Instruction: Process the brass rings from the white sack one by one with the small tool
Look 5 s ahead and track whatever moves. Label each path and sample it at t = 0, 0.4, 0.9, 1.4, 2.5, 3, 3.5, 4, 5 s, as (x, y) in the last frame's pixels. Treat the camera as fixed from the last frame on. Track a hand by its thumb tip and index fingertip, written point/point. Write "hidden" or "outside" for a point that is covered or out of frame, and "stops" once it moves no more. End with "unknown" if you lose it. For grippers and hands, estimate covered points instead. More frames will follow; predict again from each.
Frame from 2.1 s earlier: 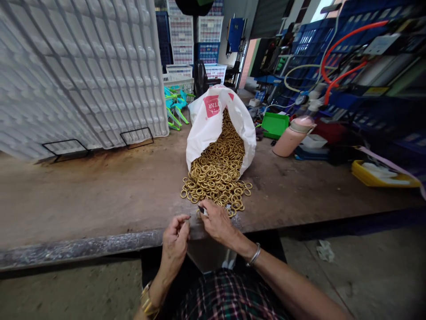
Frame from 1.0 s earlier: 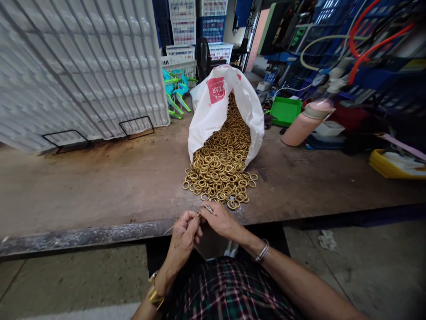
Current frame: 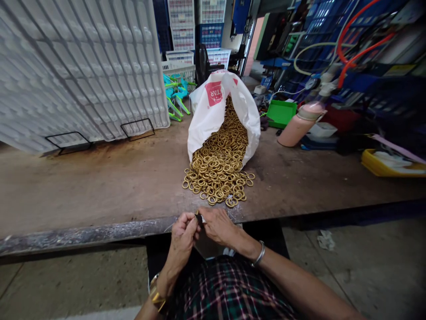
small blade tool with white handle: (200, 219) (209, 208) (213, 205) (215, 204) (212, 205) (212, 206) (204, 216) (203, 213) (204, 209)
bunch of brass rings: hidden (195, 250) (192, 232) (191, 218) (198, 235) (194, 236) (195, 237) (190, 235) (180, 231)
brass ring: (197, 217) (204, 222) hidden hidden hidden hidden hidden hidden hidden
brass ring: hidden hidden hidden (204, 207) (203, 213) (200, 213) (200, 214) (199, 216) hidden
left hand: (199, 216)/(197, 223) (201, 225)/(204, 235) (195, 213)/(196, 218) (203, 207)/(203, 205) (202, 214)/(202, 220) (198, 215)/(198, 221) (197, 214)/(196, 220) (202, 222)/(201, 231) (182, 215)/(182, 219)
right hand: (205, 221)/(201, 219) (216, 211)/(209, 205) (221, 207)/(214, 202) (205, 206)/(207, 210) (204, 208)/(205, 211) (203, 205)/(203, 213) (210, 221)/(202, 215) (209, 219)/(202, 215) (207, 209)/(202, 205)

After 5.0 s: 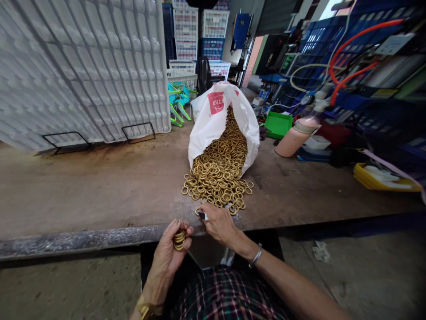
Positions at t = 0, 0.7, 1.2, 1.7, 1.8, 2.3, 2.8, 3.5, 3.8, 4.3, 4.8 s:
small blade tool with white handle: (203, 216) (203, 212) (204, 216) (206, 213) (205, 215) (198, 224) (205, 213) (209, 219) (208, 219) (210, 220) (215, 217)
bunch of brass rings: (179, 239) (181, 234) (183, 230) (191, 242) (192, 241) (190, 244) (188, 248) (182, 241) (185, 239) (189, 235) (193, 231)
brass ring: (199, 212) (198, 215) (194, 218) (197, 218) (197, 218) (195, 218) (203, 230) hidden hidden hidden hidden
left hand: (182, 222)/(181, 226) (189, 217)/(188, 214) (195, 219)/(196, 226) (196, 220)/(197, 225) (197, 220)/(197, 226) (195, 220)/(196, 227) (202, 233)/(202, 243) (189, 227)/(187, 226) (196, 221)/(194, 222) (206, 221)/(209, 225) (205, 222)/(210, 224)
right hand: (206, 217)/(200, 211) (204, 213)/(201, 210) (195, 215)/(196, 221) (200, 210)/(199, 220) (200, 214)/(196, 216) (202, 223)/(198, 220) (211, 216)/(205, 212) (210, 221)/(209, 217) (212, 221)/(208, 217) (211, 220)/(208, 218) (206, 214)/(206, 219)

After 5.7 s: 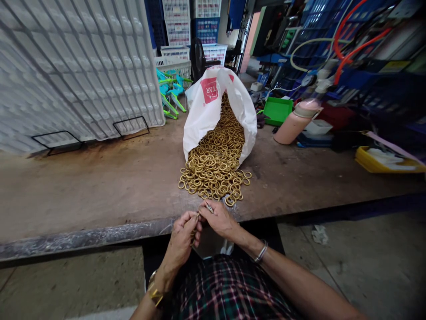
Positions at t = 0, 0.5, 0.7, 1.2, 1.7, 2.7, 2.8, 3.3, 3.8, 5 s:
small blade tool with white handle: (209, 208) (202, 218) (201, 220) (201, 220) (206, 212) (212, 201) (213, 201) (209, 206) (208, 206) (200, 218)
bunch of brass rings: (193, 236) (192, 238) (191, 239) (189, 240) (187, 240) (185, 224) (187, 223) (184, 225) (190, 235) (184, 234)
brass ring: (199, 214) (198, 216) (197, 217) (197, 216) (204, 225) hidden hidden hidden hidden hidden
brass ring: hidden hidden hidden hidden hidden (201, 209) (201, 212) (199, 214) (198, 214) (194, 217)
left hand: (198, 216)/(200, 220) (195, 217)/(196, 224) (194, 217)/(197, 224) (196, 217)/(197, 226) (199, 229)/(199, 238) (197, 215)/(197, 207) (199, 216)/(200, 209) (199, 213)/(201, 218) (198, 215)/(199, 221) (192, 220)/(191, 226)
right hand: (200, 208)/(200, 216) (206, 220)/(200, 218) (205, 221)/(200, 219) (205, 221)/(200, 217) (213, 215)/(206, 209) (204, 206)/(203, 207) (203, 207)/(202, 209) (198, 207)/(201, 215) (199, 206)/(203, 219) (204, 222)/(198, 219)

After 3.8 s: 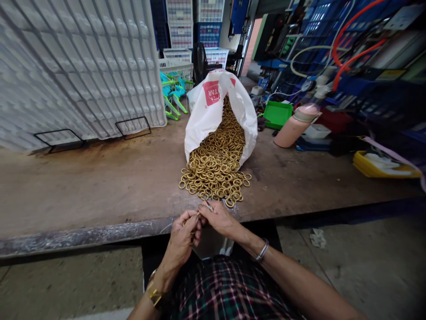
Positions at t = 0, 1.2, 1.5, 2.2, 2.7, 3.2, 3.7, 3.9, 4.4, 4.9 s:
small blade tool with white handle: (208, 206) (200, 219) (202, 212) (201, 199) (217, 194) (216, 205) (213, 204) (210, 206) (211, 204) (210, 208)
bunch of brass rings: (191, 235) (185, 234) (186, 246) (184, 241) (187, 233) (194, 228) (186, 219) (191, 217) (188, 221) (194, 234)
brass ring: hidden hidden hidden hidden (201, 201) (199, 206) (198, 206) (199, 208) (202, 209) (201, 211)
left hand: (199, 214)/(200, 221) (193, 219)/(192, 225) (193, 226)/(193, 233) (189, 225)/(192, 220) (191, 214)/(190, 219) (196, 209)/(198, 209) (198, 208)/(197, 214) (204, 210)/(203, 213) (204, 210)/(203, 218) (200, 213)/(199, 222)
right hand: (200, 206)/(204, 219) (205, 222)/(198, 219) (208, 216)/(202, 212) (208, 199)/(202, 196) (204, 195)/(205, 199) (203, 202)/(204, 206) (202, 204)/(199, 203) (201, 204)/(201, 211) (203, 204)/(206, 214) (204, 208)/(199, 212)

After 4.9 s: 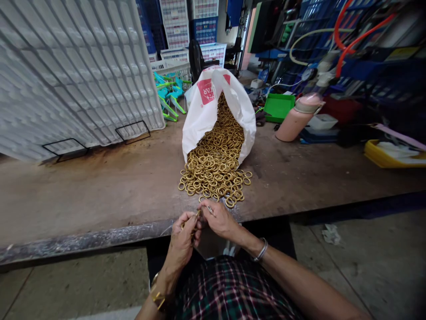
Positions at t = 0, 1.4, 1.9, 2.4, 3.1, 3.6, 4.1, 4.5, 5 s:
small blade tool with white handle: (209, 209) (202, 212) (200, 208) (211, 204) (213, 205) (212, 205) (212, 204) (203, 216) (197, 199)
bunch of brass rings: (192, 236) (188, 272) hidden hidden hidden hidden hidden hidden hidden
brass ring: (199, 212) (201, 254) hidden hidden hidden hidden hidden hidden hidden
brass ring: hidden hidden hidden (203, 204) (202, 212) (202, 213) (199, 213) (198, 215) (191, 217)
left hand: (197, 215)/(197, 223) (203, 255)/(199, 263) unknown
right hand: (203, 209)/(198, 213) (210, 212)/(204, 206) (210, 208)/(205, 204) (206, 205)/(205, 205) (202, 208)/(206, 213) (204, 208)/(206, 214) (202, 206)/(201, 214) (207, 220)/(201, 218) (204, 199)/(198, 193)

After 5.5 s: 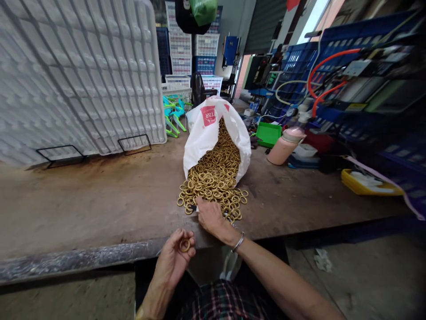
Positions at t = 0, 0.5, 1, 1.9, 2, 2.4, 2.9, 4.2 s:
small blade tool with white handle: (195, 208) (208, 216) (207, 216) (205, 223) (201, 228) (199, 229) (197, 231) (194, 212)
left hand: (185, 231)/(185, 234) (193, 220)/(193, 221) (195, 224)/(196, 229) (196, 225)/(196, 234) (196, 224)/(196, 234) (196, 225)/(196, 234) (196, 230)/(197, 242) (179, 217)/(177, 215)
right hand: (203, 210)/(198, 205) (197, 220)/(198, 224) (197, 221)/(200, 224) (203, 224)/(198, 226) (204, 230)/(198, 228) (203, 232)/(197, 230) (203, 230)/(199, 228) (196, 216)/(189, 212)

